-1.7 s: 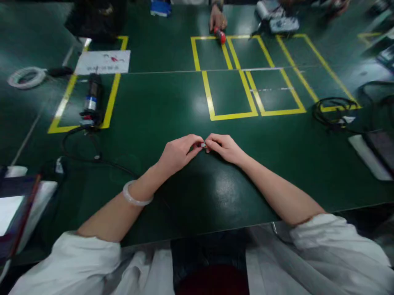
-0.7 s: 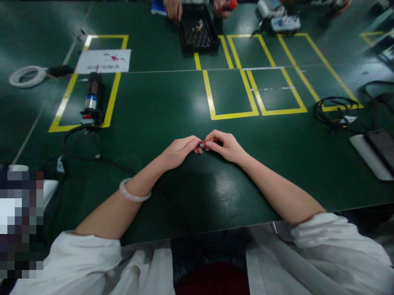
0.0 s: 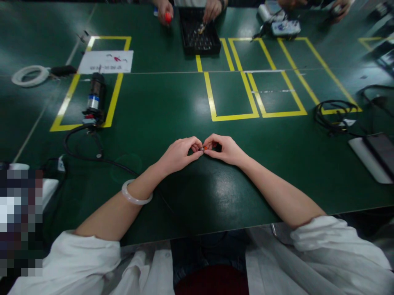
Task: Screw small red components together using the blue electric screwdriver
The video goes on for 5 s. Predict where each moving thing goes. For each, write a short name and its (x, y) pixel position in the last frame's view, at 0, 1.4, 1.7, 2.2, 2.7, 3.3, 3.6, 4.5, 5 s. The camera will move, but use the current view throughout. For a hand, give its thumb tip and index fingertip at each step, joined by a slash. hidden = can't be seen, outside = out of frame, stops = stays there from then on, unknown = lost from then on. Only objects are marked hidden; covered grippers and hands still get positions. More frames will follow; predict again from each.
black and blue corded electric screwdriver: (94, 99) (137, 101) (182, 113) (200, 123) (202, 122) (197, 119) (165, 105) (108, 97) (109, 97)
small red and orange component: (203, 148) (204, 145) (205, 140) (205, 143) (203, 143) (194, 141) (164, 124) (113, 115) (168, 115)
left hand: (205, 153)/(202, 151) (154, 127)/(141, 110) (187, 141)/(181, 121) (201, 151)/(197, 127) (201, 150)/(198, 126) (196, 142)/(192, 120) (169, 127)/(159, 108) (122, 113)/(108, 110) (167, 117)/(171, 114)
right hand: (205, 152)/(204, 148) (204, 147)/(205, 143) (206, 143)/(208, 139) (205, 147)/(205, 144) (204, 145)/(204, 144) (208, 142)/(206, 143) stops

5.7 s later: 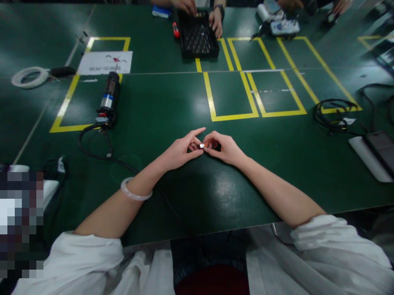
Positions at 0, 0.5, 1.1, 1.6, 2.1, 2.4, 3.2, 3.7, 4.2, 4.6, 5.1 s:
black and blue corded electric screwdriver: (108, 98) (108, 98) (108, 98) (108, 98) (108, 98) (108, 98) (108, 98) (108, 98) (108, 98) (134, 101) (191, 117)
left hand: (204, 152)/(206, 130) (203, 148)/(202, 143) (202, 146)/(203, 142) (203, 147)/(203, 144) (203, 146)/(203, 142) (203, 146)/(202, 143) (204, 146)/(201, 147) (159, 119)/(151, 105) (124, 120)/(107, 110) (149, 127)/(133, 110) (192, 145)/(188, 125)
right hand: (204, 150)/(204, 146) (205, 148)/(205, 143) (205, 145)/(205, 142) (205, 148)/(205, 142) (206, 146)/(205, 142) (205, 147)/(205, 142) (205, 146)/(206, 142) (206, 146)/(206, 142) (205, 147)/(205, 142) (206, 145)/(206, 139) (206, 143)/(208, 138)

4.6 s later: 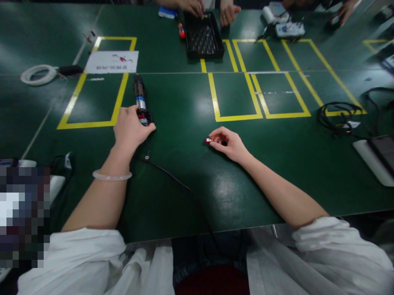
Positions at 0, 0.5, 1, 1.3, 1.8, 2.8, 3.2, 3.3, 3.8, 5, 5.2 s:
black and blue corded electric screwdriver: (140, 100) (197, 117) (206, 122) (206, 122) (202, 121) (130, 97) stops
small red and orange component: (209, 141) (209, 140) (206, 142) (207, 143) (197, 141) (131, 115) (127, 107) (153, 111) (208, 146) (209, 143) (209, 142)
left hand: (154, 126)/(139, 109) (196, 145)/(192, 124) (203, 150)/(201, 129) (205, 149)/(201, 127) (199, 144)/(196, 123) (138, 116)/(124, 106) (136, 109)/(133, 106) (155, 113)/(157, 110) (207, 142)/(211, 136) (209, 147)/(206, 143) (208, 147)/(205, 143)
right hand: (210, 144)/(210, 139) (210, 143)/(212, 138) (209, 146)/(208, 144) (211, 144)/(208, 144) (213, 145)/(209, 144) (212, 145)/(210, 146) (212, 144)/(209, 145) (212, 144)/(209, 145) (207, 152)/(205, 147) (209, 147)/(209, 141) (209, 148)/(209, 143)

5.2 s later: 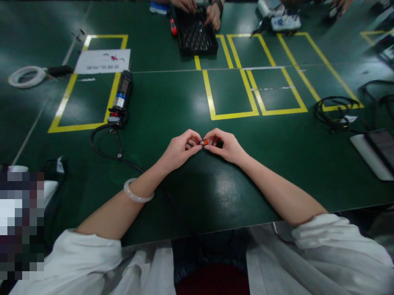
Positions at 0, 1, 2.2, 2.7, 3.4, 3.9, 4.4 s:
black and blue corded electric screwdriver: (120, 98) (120, 98) (120, 98) (120, 98) (146, 100) (200, 120) (199, 119)
left hand: (204, 147)/(201, 143) (202, 146)/(200, 140) (204, 147)/(203, 144) (135, 117)/(109, 101) (156, 129)/(144, 111) (197, 149)/(196, 126) (201, 149)/(196, 126)

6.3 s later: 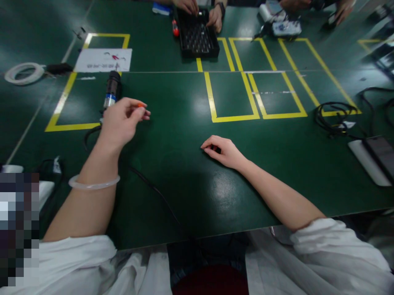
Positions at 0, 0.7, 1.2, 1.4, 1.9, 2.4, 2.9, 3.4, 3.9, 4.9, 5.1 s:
black and blue corded electric screwdriver: (110, 98) (110, 98) (110, 98) (110, 98) (110, 98) (110, 98) (110, 98) (110, 98) (119, 99) (201, 125) (201, 125)
small red and orange component: (142, 106) (203, 147) stops
left hand: (145, 109)/(146, 106) (201, 146)/(204, 139) (205, 150)/(203, 146) (204, 148)/(202, 146) (204, 150)/(202, 147) (204, 151)/(203, 148) (205, 152)/(201, 147) (129, 119)/(110, 102) (137, 125)/(118, 110) (199, 152)/(196, 132) (199, 152)/(196, 132)

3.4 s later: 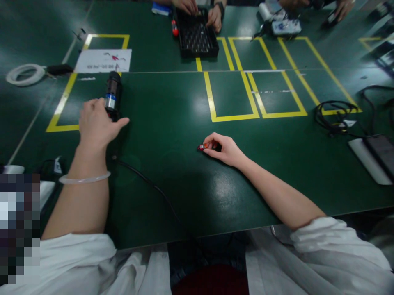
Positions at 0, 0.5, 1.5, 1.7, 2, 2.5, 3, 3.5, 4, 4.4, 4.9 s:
black and blue corded electric screwdriver: (111, 98) (119, 99) (201, 124) (201, 124) (201, 124) (200, 123) (177, 111) (123, 99) (114, 97) stops
small red and orange component: (203, 147) (202, 147) (204, 145) (204, 145) (203, 145) (200, 144) (176, 130) (127, 117) (118, 115) (162, 117) (203, 145)
left hand: (129, 119)/(111, 102) (137, 125)/(118, 110) (199, 151)/(196, 132) (199, 152)/(196, 132) (199, 151)/(196, 132) (201, 148)/(195, 128) (178, 135)/(172, 115) (135, 120)/(119, 103) (124, 116)/(115, 113) (164, 122)/(164, 117) (203, 150)/(202, 141)

